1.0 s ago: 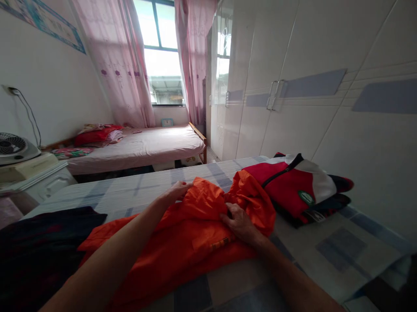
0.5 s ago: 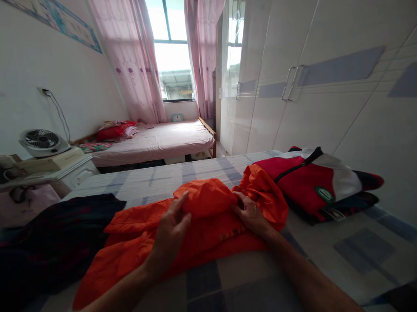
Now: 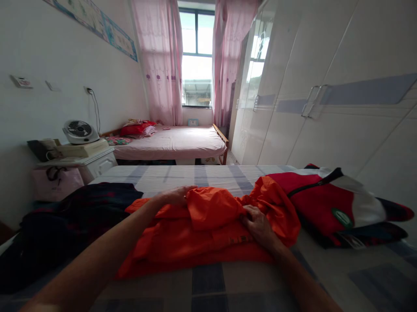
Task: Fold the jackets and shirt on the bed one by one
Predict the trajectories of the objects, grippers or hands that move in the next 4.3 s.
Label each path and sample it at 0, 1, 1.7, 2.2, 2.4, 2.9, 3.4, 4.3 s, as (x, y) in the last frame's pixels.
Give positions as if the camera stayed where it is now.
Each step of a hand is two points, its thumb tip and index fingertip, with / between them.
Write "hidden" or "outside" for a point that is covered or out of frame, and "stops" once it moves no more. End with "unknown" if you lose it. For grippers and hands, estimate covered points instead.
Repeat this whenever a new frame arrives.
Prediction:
orange hooded jacket: (208, 225) (204, 227) (203, 229) stops
left hand: (190, 199)/(199, 187) (163, 217)/(167, 203) (165, 231)/(167, 213) stops
right hand: (242, 215)/(237, 214) (223, 196)/(218, 183) (266, 193)/(273, 181) (259, 230)/(250, 221) (243, 233)/(237, 229) (257, 213)/(258, 197) (266, 203)/(268, 211) (257, 195)/(262, 186)

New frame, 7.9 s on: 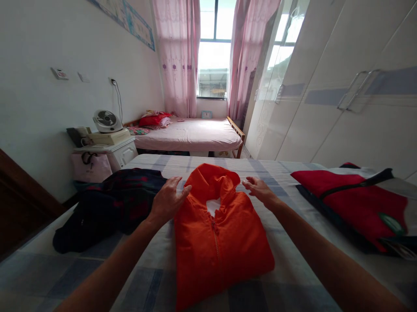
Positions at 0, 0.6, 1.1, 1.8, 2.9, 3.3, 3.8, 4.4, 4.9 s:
orange hooded jacket: (218, 232) (218, 221) (221, 223) (225, 236) (218, 240) (219, 238) (334, 174) (382, 180) (360, 177)
left hand: (190, 186)/(184, 179) (190, 162)/(187, 169) (194, 177)/(197, 166) (192, 183)/(188, 192) (180, 217)/(175, 203) (189, 218)/(183, 207) (209, 195)/(209, 193) (211, 205)/(214, 209) (217, 210)/(219, 211)
right hand: (243, 182)/(244, 179) (238, 158)/(235, 158) unknown

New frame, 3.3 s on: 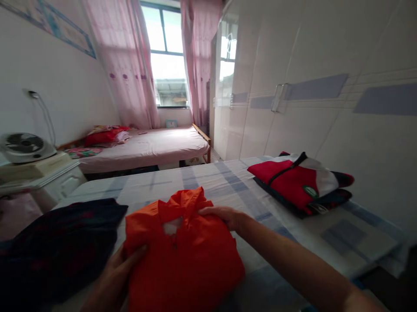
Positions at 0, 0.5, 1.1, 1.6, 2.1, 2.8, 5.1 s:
orange hooded jacket: (182, 256) (247, 171) (296, 163) (275, 165) stops
dark navy patterned shirt: (59, 251) (59, 251) (59, 251) (59, 251) (59, 251) (48, 257) (173, 212)
left hand: (151, 244)/(146, 232) (174, 210)/(176, 207) (178, 220)/(184, 222) (184, 224)/(188, 223) (162, 218)/(166, 210) (30, 225)/(45, 221) (93, 231)/(88, 224)
right hand: (200, 214)/(195, 216) (272, 155)/(262, 154) (318, 161)/(317, 162) (267, 182)/(268, 169) (234, 206)/(232, 202) (234, 206)/(230, 202) (235, 187)/(235, 184)

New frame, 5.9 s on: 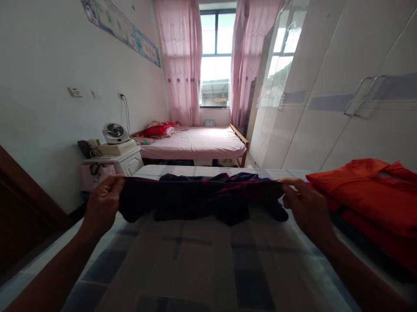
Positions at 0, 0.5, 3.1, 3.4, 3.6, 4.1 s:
dark navy patterned shirt: (205, 196) (215, 250) (212, 245) (214, 244) stops
left hand: (126, 181)/(128, 179) (119, 231)/(120, 230) (159, 181)/(160, 181) (153, 187)/(155, 191) (157, 194)/(156, 196) (159, 197)/(162, 201)
right hand: (280, 186)/(275, 184) (339, 241)/(332, 233) (280, 207)/(281, 204) (278, 200)/(276, 199) (273, 196)/(271, 198) (273, 202)/(271, 201)

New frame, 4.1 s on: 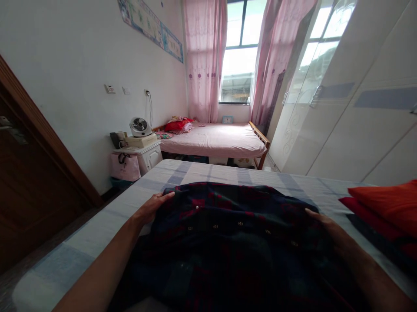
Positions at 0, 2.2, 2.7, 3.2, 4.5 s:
dark navy patterned shirt: (228, 247) (253, 135) (232, 219) (239, 232) (234, 256)
left hand: (177, 193)/(179, 196) (155, 104)/(156, 95) (154, 211)/(155, 203) (141, 231)/(147, 211) (181, 191)/(177, 190)
right hand: (301, 214)/(298, 213) (393, 109)/(383, 106) unknown

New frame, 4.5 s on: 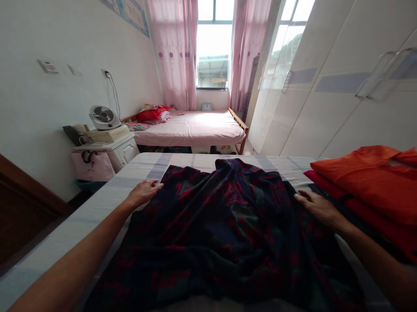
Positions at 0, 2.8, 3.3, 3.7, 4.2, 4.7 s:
dark navy patterned shirt: (222, 236) (216, 249) (220, 246) (218, 246) stops
right hand: (292, 190)/(291, 190) (369, 278)/(351, 269) (346, 249)/(343, 251) (304, 200)/(307, 200) (305, 191)/(302, 182) (379, 288)/(375, 298)

